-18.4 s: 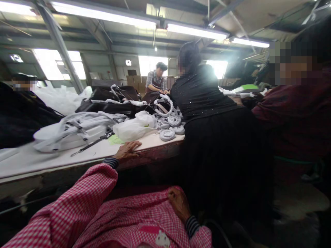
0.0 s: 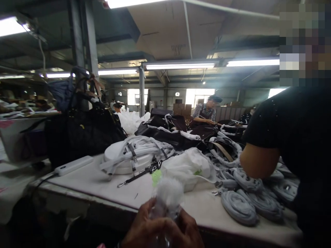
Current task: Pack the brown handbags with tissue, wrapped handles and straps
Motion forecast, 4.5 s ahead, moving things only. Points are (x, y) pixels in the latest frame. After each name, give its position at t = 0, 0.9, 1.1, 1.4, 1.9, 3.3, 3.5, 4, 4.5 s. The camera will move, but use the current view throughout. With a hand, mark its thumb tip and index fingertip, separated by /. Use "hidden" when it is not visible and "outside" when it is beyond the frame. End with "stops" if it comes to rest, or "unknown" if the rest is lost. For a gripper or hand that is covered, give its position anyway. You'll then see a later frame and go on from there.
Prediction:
bundle of white plastic tag fasteners: (169, 198) (154, 155) (155, 161) (158, 165) (154, 172) (161, 170) (162, 169) (159, 168) (161, 170)
clear plastic wrapper: (164, 224) (151, 175) (153, 175) (154, 174) hidden (154, 182) (153, 181) (151, 177) (153, 181)
left hand: (173, 220)/(172, 209) (160, 163)/(160, 155) (161, 180)/(162, 169) (162, 182)/(162, 176) (158, 187)/(160, 179) (155, 197)/(156, 191) (155, 197)/(156, 192) (157, 183)/(161, 173) (156, 195)/(157, 190)
right hand: (166, 220)/(164, 215) (155, 151)/(157, 140) (157, 158)/(156, 149) (171, 134)/(164, 135) (147, 155)/(147, 148) (159, 158)/(161, 149) (158, 172)/(169, 152) (148, 177)/(154, 168) (158, 178)/(170, 160)

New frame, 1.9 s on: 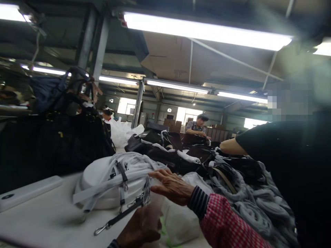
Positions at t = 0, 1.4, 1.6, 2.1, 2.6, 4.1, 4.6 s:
bundle of white plastic tag fasteners: (154, 209) (162, 205) (164, 204) (163, 204) (164, 208) (169, 214) (171, 211)
clear plastic wrapper: hidden (152, 226) (152, 225) (151, 219) (152, 225) (153, 240) (155, 230)
left hand: (161, 236)/(161, 220) outside/(155, 242) outside/(155, 244) (161, 232)/(163, 212) outside/(157, 241) (157, 235)/(161, 241) (155, 233)/(159, 205)
right hand: (151, 186)/(148, 173) (169, 193)/(170, 178) (168, 215)/(175, 182) (150, 223)/(156, 204) (164, 223)/(175, 192) (167, 190)/(170, 193) (162, 197)/(166, 203)

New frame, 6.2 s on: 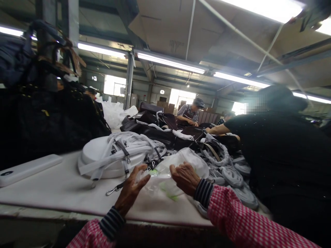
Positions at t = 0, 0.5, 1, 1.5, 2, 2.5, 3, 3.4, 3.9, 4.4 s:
bundle of white plastic tag fasteners: (170, 169) (175, 169) (183, 165) (196, 155) (223, 145) (206, 146) (201, 145) (195, 143) (184, 140) (182, 129)
clear plastic wrapper: (155, 180) (153, 174) (147, 169) (149, 168) (156, 167) (154, 171) (153, 171) (148, 169) (151, 164) (154, 157)
left hand: (149, 175)/(148, 168) (144, 170)/(143, 170) (131, 165)/(129, 167) (132, 167)/(130, 167) (136, 163)/(133, 162) (140, 166)/(135, 167) (139, 167)/(136, 168) (136, 167)/(136, 165) (153, 174)/(154, 163) (154, 153)/(153, 152)
right hand: (178, 175)/(175, 175) (186, 180)/(181, 177) (192, 174)/(190, 176) (193, 168)/(195, 171) (207, 144)/(204, 150) (195, 143)/(192, 150) (190, 143)/(186, 151) (184, 142)/(180, 152) (172, 143)/(167, 156) (171, 133)/(169, 149)

